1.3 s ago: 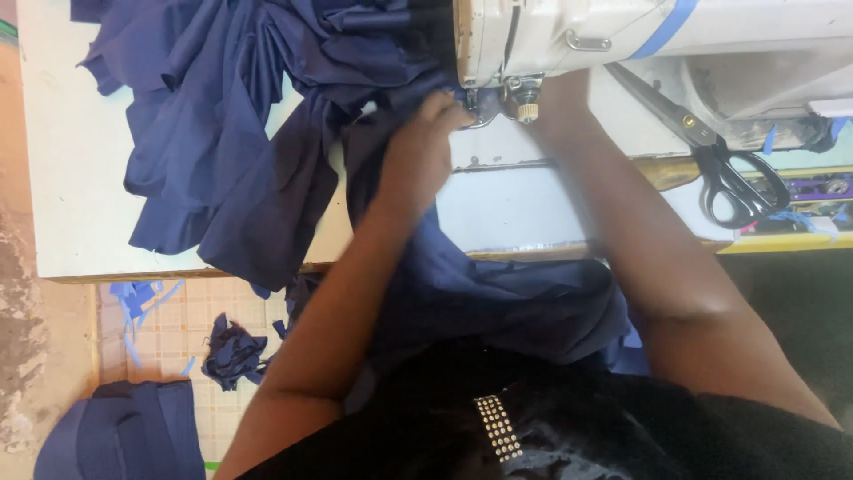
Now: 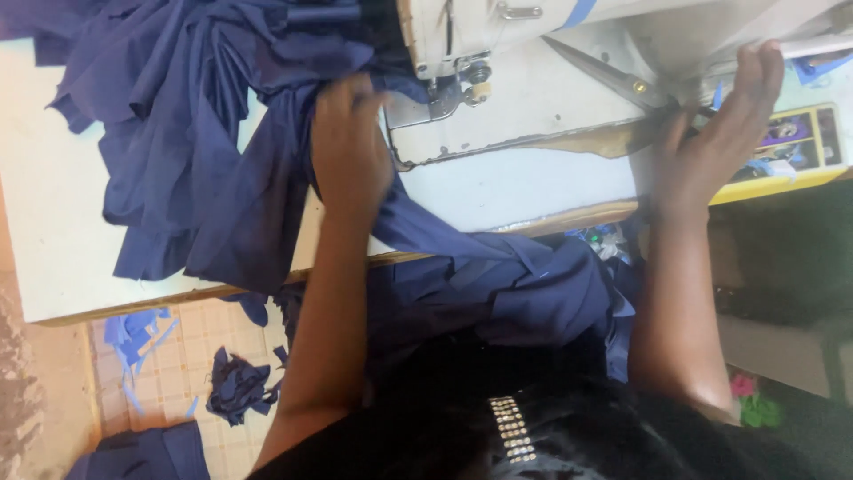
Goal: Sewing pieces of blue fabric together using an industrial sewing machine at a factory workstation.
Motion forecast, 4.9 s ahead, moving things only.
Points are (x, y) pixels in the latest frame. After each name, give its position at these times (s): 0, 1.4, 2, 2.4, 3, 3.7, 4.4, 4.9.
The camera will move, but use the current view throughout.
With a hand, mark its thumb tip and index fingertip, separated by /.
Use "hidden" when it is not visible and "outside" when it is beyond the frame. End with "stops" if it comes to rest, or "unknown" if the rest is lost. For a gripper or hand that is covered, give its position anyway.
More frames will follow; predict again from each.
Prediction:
navy blue fabric piece: (340, 113) (287, 195) stops
navy blue fabric piece: hidden (415, 256) (279, 419) (673, 324) (574, 283) (552, 262) (562, 274) (555, 338)
left hand: (378, 126)/(399, 113) (208, 266)/(197, 243) (306, 285)/(284, 251) (560, 296)/(575, 273) (537, 268)/(544, 255) (513, 227)/(527, 210) (513, 268)/(506, 278) (529, 283)/(533, 295)
right hand: (707, 103)/(746, 51) (767, 237)/(770, 250) (443, 417)/(418, 419) (621, 315)/(629, 311) (526, 285)/(520, 287) (531, 281)/(523, 260) (492, 338)/(495, 338) (704, 309)/(684, 324)

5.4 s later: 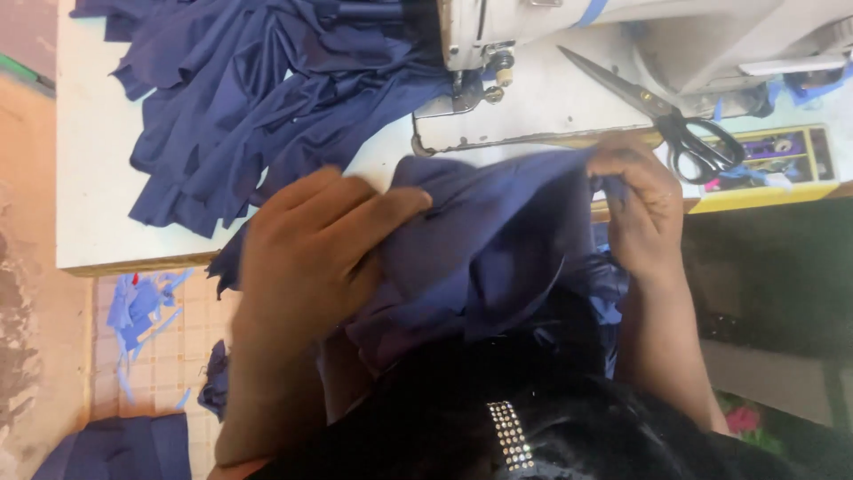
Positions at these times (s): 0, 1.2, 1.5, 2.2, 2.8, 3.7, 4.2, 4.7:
navy blue fabric piece: (486, 247) (469, 253) (481, 253) (500, 293) (493, 273) (496, 254) (458, 231) (489, 216)
left hand: (369, 222)/(419, 205) (426, 247)/(430, 249) (429, 204)/(435, 202) (477, 263)/(481, 250) (497, 250)/(496, 237) (470, 230)/(471, 220) (446, 139)/(445, 126) (488, 166)/(461, 129)
right hand: (610, 181)/(583, 179) (547, 218)/(546, 224) (561, 221)/(558, 225) (490, 263)/(483, 241) (550, 235)/(547, 237) (525, 218)/(545, 196) (506, 164)/(522, 175) (562, 150)/(586, 163)

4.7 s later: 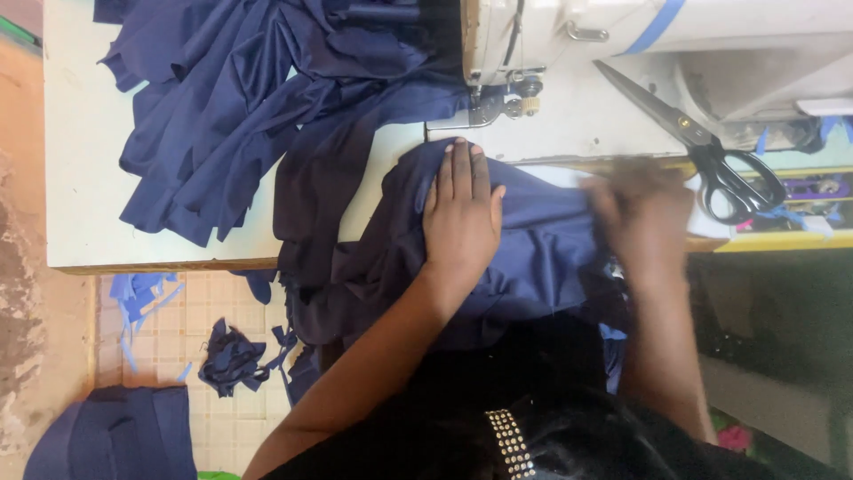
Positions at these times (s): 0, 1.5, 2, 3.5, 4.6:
navy blue fabric piece: (500, 240) (456, 197) (434, 201) (395, 157) (397, 136)
left hand: (502, 185)/(476, 145) (458, 131)/(486, 110) (449, 129)/(481, 122) (463, 195)/(459, 179) (476, 166)/(472, 166)
right hand: (586, 177)/(610, 191) (733, 140)/(767, 95) (468, 140)/(490, 140) (479, 176)/(482, 165) (477, 178)/(475, 178)

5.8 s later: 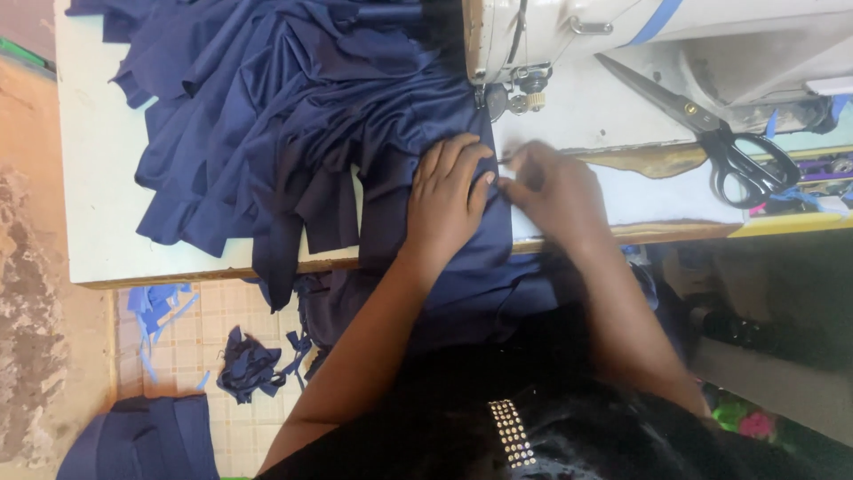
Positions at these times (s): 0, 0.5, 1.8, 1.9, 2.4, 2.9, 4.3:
navy blue fabric piece: (420, 167) (431, 170) (398, 148) (400, 145) (384, 112) (380, 114) (366, 228)
left hand: (489, 173)/(489, 155) (495, 187)/(488, 157) (517, 139)/(491, 99) (515, 142)/(495, 106) (459, 115)/(482, 114) (459, 112)/(478, 115) (274, 249)/(293, 230)
right hand: (506, 183)/(513, 178) (518, 226)/(503, 195) (529, 91)/(529, 102) (535, 94)/(537, 98) (674, 93)/(678, 74) (797, 133)/(815, 90) (666, 344)/(654, 344)

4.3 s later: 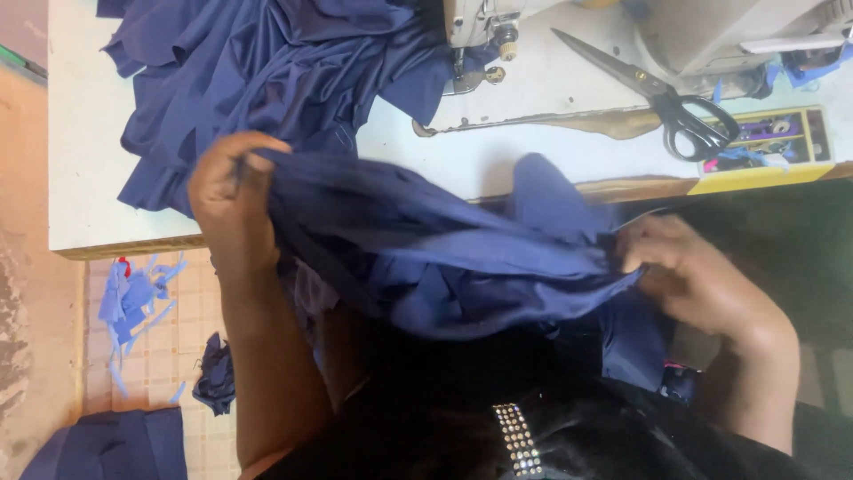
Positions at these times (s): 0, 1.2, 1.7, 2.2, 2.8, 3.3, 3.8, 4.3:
navy blue fabric piece: (453, 247) (490, 259) (493, 264) (498, 272) (467, 206) (512, 245) (515, 239) (494, 232)
left hand: (266, 157)/(282, 154) (489, 244)/(480, 248) unknown
right hand: (633, 279)/(622, 277) (512, 269)/(497, 246) unknown

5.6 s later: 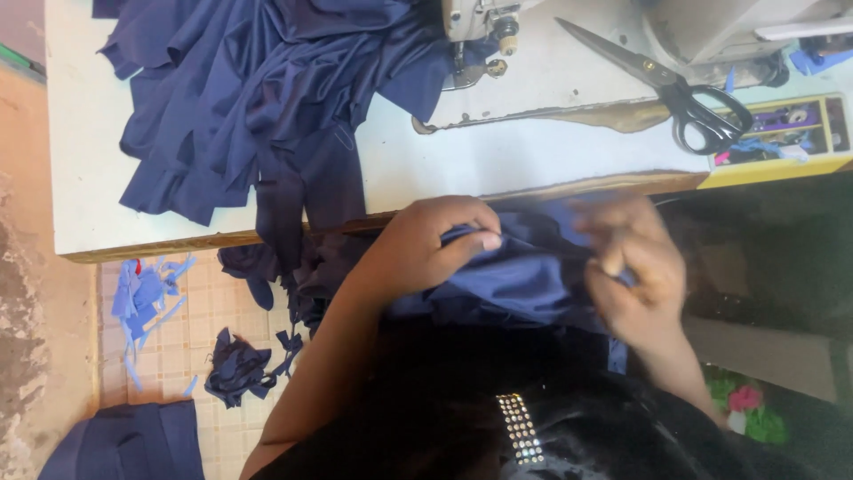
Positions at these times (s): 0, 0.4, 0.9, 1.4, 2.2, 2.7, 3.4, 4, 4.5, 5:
navy blue fabric piece: (520, 267) (498, 267) (504, 260) (494, 264) (485, 212) (499, 183) (500, 176) (497, 173) (450, 158) (441, 153)
left hand: (494, 236)/(494, 238) (482, 234)/(489, 213) (486, 228)/(490, 217) (471, 217)/(480, 212) (456, 114)/(449, 72) (497, 129)/(464, 87) (491, 110)/(469, 69) (484, 109)/(476, 66) (431, 80)/(461, 82) (427, 59)/(447, 55)
right hand: (587, 253)/(608, 279) (506, 233)/(493, 229) (530, 205)/(517, 210) (518, 223)/(512, 196) (529, 152)/(547, 180) (580, 104)/(598, 104) (704, 60)/(734, 6) (714, 87)/(716, 52) (544, 82)/(549, 72) (469, 139)/(468, 121)

